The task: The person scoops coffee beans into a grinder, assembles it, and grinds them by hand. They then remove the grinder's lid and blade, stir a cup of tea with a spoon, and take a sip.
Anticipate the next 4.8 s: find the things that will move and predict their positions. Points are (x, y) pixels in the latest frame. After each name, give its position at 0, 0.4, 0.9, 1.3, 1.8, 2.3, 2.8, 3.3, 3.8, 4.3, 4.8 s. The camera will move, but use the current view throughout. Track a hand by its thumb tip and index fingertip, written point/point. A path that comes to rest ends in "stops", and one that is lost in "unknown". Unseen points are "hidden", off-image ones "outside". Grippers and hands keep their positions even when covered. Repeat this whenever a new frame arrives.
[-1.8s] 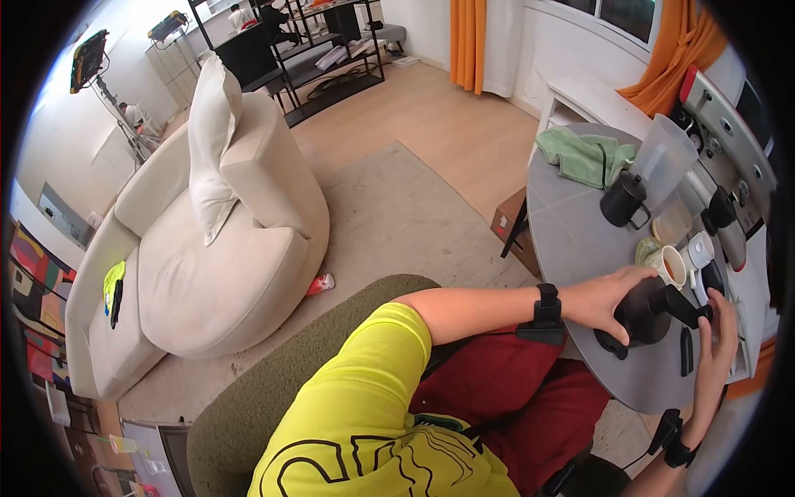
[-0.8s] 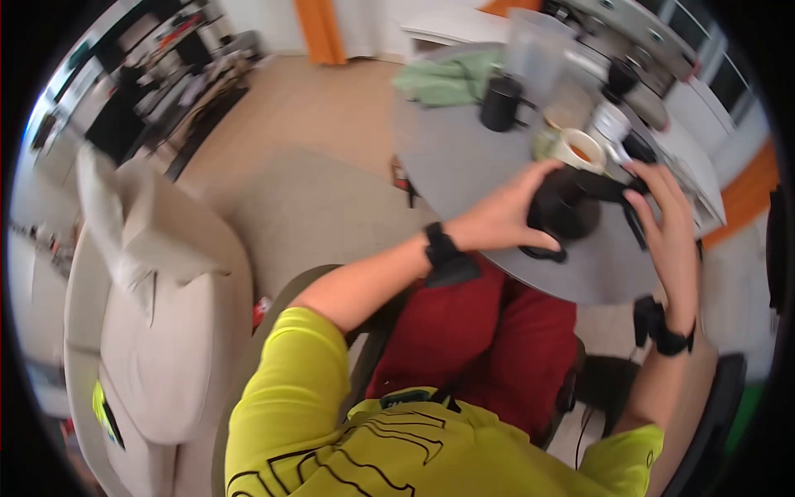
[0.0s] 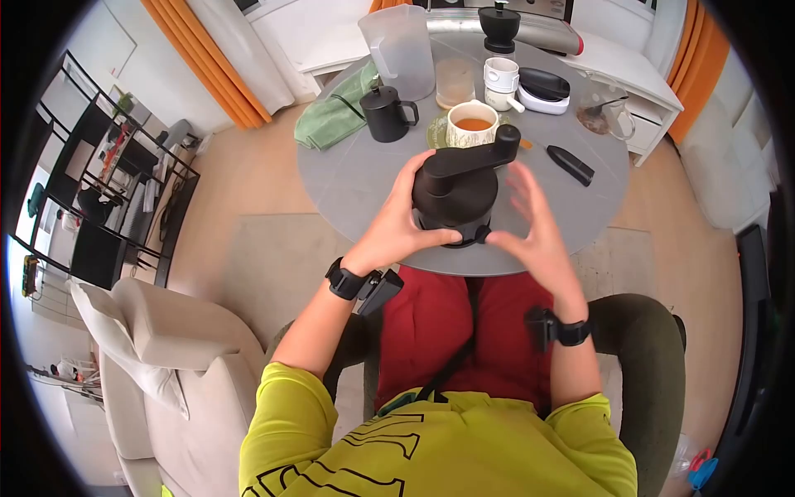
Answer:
black grinder lid with crank: (455, 184) (456, 182) (454, 187) (435, 152) (343, 161) (338, 151) stops
dark translucent grinder bowl: (460, 229) (460, 225) (466, 227) (462, 208) (452, 196) stops
curved metal grinder blade: hidden hidden hidden (461, 211) (453, 205) (452, 204) (454, 204) (452, 204) (452, 205) (458, 200) (454, 190)
left hand: (457, 238)/(430, 152) (452, 203)/(444, 165) (447, 197)/(436, 162) (416, 165)/(399, 134) (335, 162)/(328, 155) (332, 153)/(326, 147) (322, 147)/(318, 142) (342, 160)/(320, 141) (350, 149)/(329, 118) (447, 202)/(450, 184) (441, 185)/(442, 168)
right hand: (485, 236)/(519, 164) (450, 238)/(489, 167) (451, 242)/(490, 171) stops

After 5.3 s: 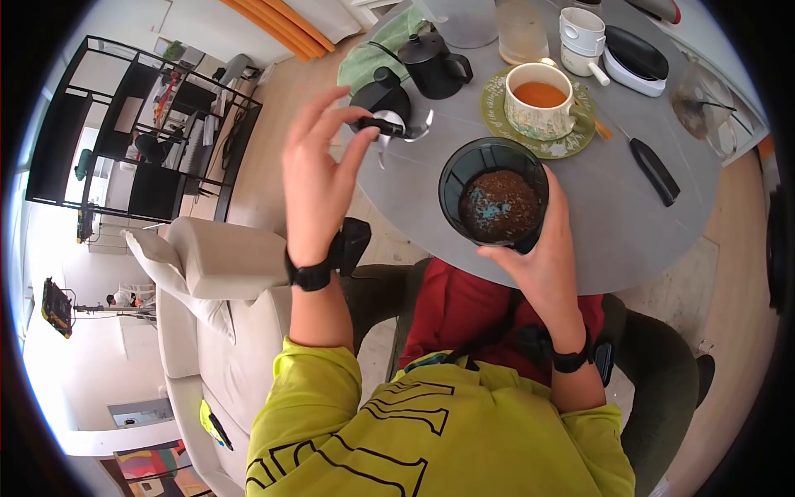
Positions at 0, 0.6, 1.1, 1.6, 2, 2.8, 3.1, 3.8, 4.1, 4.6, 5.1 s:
dark translucent grinder bowl: (493, 194) (495, 194) (495, 194) (498, 195) (500, 211) (501, 225) (508, 215) (518, 224) (523, 241) (544, 250) (542, 192)
curved metal grinder blade: (395, 130) (418, 147) (412, 142) stops
left hand: (369, 131)/(363, 115) (406, 145)/(397, 135) (405, 140)/(396, 124) (403, 179)/(382, 114) (444, 271)/(437, 166) (426, 288)/(417, 163) (425, 289)/(419, 163) (425, 279)/(418, 165) (423, 288)/(417, 173) (399, 289)/(404, 251) (267, 424)/(257, 450)
right hand: (480, 250)/(543, 168) (484, 248)/(544, 169) (482, 251)/(544, 167) (480, 254)/(547, 166) (478, 269)/(549, 172) (484, 288)/(560, 170) (486, 285)/(568, 177) (501, 284)/(582, 178) (495, 301)/(593, 206) (510, 306)/(616, 224) (512, 259)/(609, 164)

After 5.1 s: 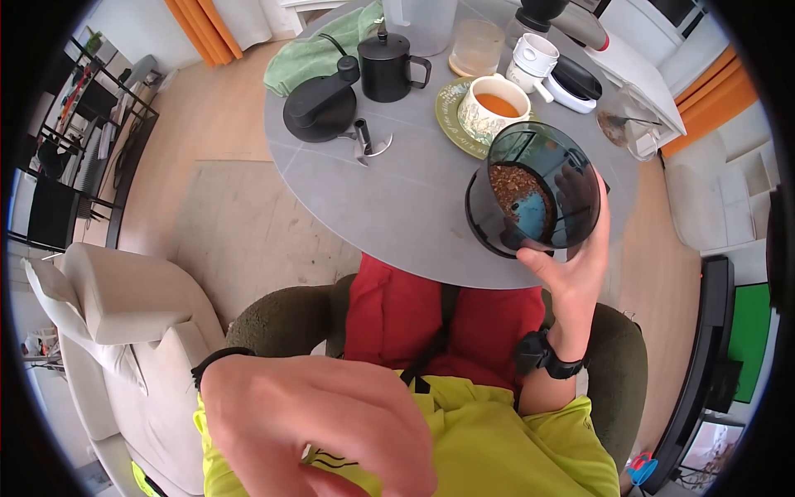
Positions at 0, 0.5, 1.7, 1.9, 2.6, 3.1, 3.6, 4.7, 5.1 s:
dark translucent grinder bowl: (533, 190) (532, 183) (479, 220) (471, 224) (475, 225) (485, 214) (522, 203) (478, 201) (477, 200)
curved metal grinder blade: (366, 142) (366, 142) (366, 142) (366, 142) (366, 142) (366, 142) (366, 142) (369, 139) (402, 111)
left hand: outside outside (431, 270)/(443, 161) (432, 271)/(452, 164) (428, 253)/(431, 177) (419, 256)/(425, 171) (400, 240)/(411, 157) (364, 137)/(357, 116) (377, 102)/(368, 86)
right hand: (510, 253)/(587, 166) (505, 248)/(585, 162) (455, 291)/(531, 179) (450, 291)/(516, 186) (456, 274)/(525, 185) (460, 274)/(534, 183) (500, 256)/(569, 186) (470, 257)/(517, 171) (466, 257)/(520, 171)

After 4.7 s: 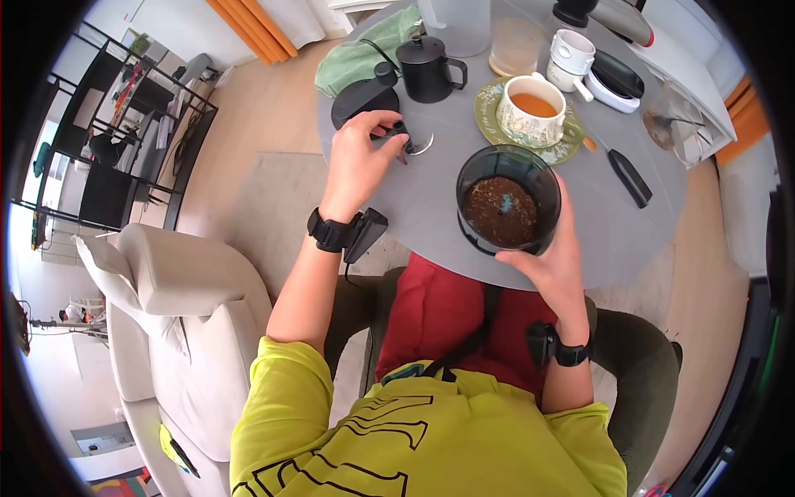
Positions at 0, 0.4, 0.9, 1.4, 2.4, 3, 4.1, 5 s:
black grinder lid with crank: (364, 102) (364, 102) (364, 102) (364, 102) (371, 107) (506, 153) (517, 191) (523, 196)
dark translucent grinder bowl: (507, 201) (507, 201) (518, 200) (518, 201) (507, 201) (516, 219) (538, 236) (538, 238)
curved metal grinder blade: (407, 140) (426, 116) (516, 202) (519, 211) (507, 208) (521, 217) hidden hidden
left hand: (403, 138)/(396, 118) (402, 108)/(394, 94) (502, 201)/(510, 178) (499, 209)/(510, 187) (364, 120)/(348, 97) (460, 164)/(465, 109) (480, 199)/(483, 154) (486, 209)/(496, 160)

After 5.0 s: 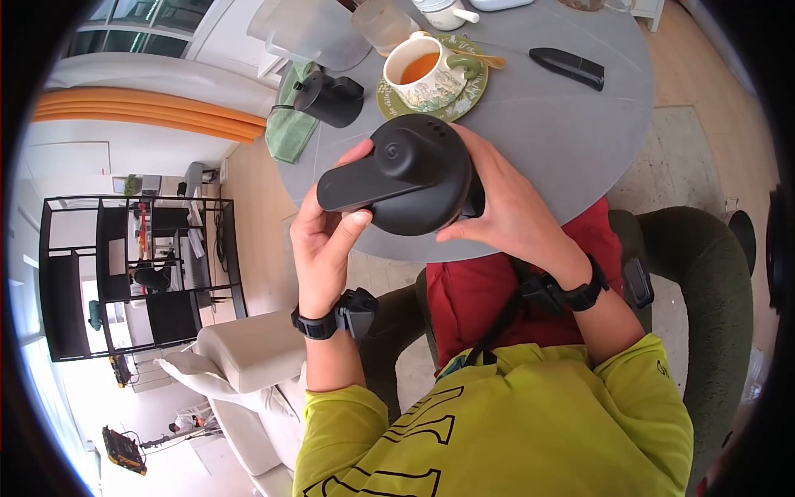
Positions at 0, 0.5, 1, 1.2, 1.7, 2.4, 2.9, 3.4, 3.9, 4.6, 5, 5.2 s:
black grinder lid with crank: (410, 176) (407, 175) (405, 175) (402, 180) (393, 188) (400, 184) (401, 173) (397, 176) (393, 180) (402, 178) (403, 179) (396, 182)
dark translucent grinder bowl: (468, 200) (468, 201) (466, 206) (451, 218) (446, 217) (436, 222) (431, 224) (423, 228) (435, 223) stops
left hand: (371, 214)/(358, 167) (376, 214)/(355, 169) (382, 204)/(360, 151) (377, 205)/(366, 156) (381, 202)/(365, 158) (397, 213)/(375, 159) (388, 201)/(375, 158) (379, 198)/(371, 148) (392, 205)/(365, 164) (392, 200)/(364, 153) (384, 200)/(367, 147) (384, 206)/(368, 156)

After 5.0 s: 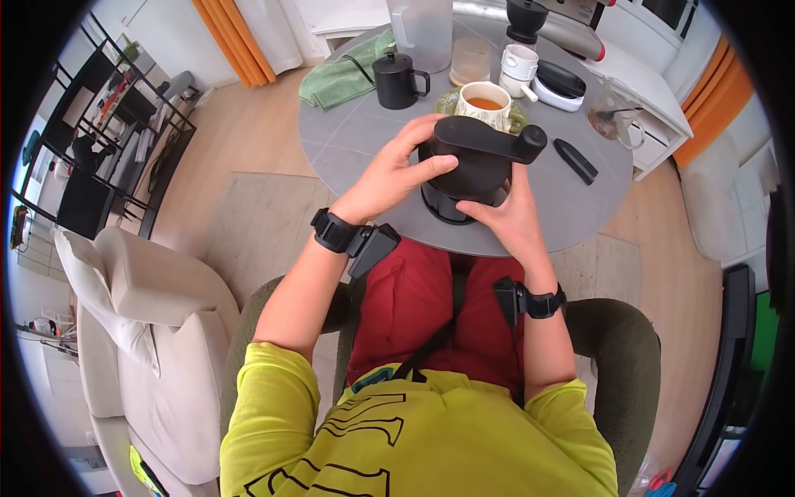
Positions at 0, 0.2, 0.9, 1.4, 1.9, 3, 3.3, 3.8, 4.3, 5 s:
dark translucent grinder bowl: (457, 204) (458, 203) (456, 203) (455, 202) (460, 204) (461, 211) (449, 203) (449, 188) stops
left hand: (449, 160)/(453, 122) (456, 161)/(455, 127) (443, 155)/(455, 121) (436, 146)/(455, 121) (452, 161)/(449, 130) (457, 218)/(427, 130) (448, 213)/(417, 131) (454, 214)/(431, 147) (463, 216)/(432, 153) (462, 216)/(433, 155)
right hand: (455, 204)/(497, 137) (458, 205)/(497, 137) (455, 208)/(504, 130) (455, 210)/(502, 132) (455, 211)/(502, 134) (469, 212)/(500, 140) (464, 188)/(498, 130) (467, 170)/(474, 134) (462, 160)/(480, 138) (495, 175)/(495, 140)

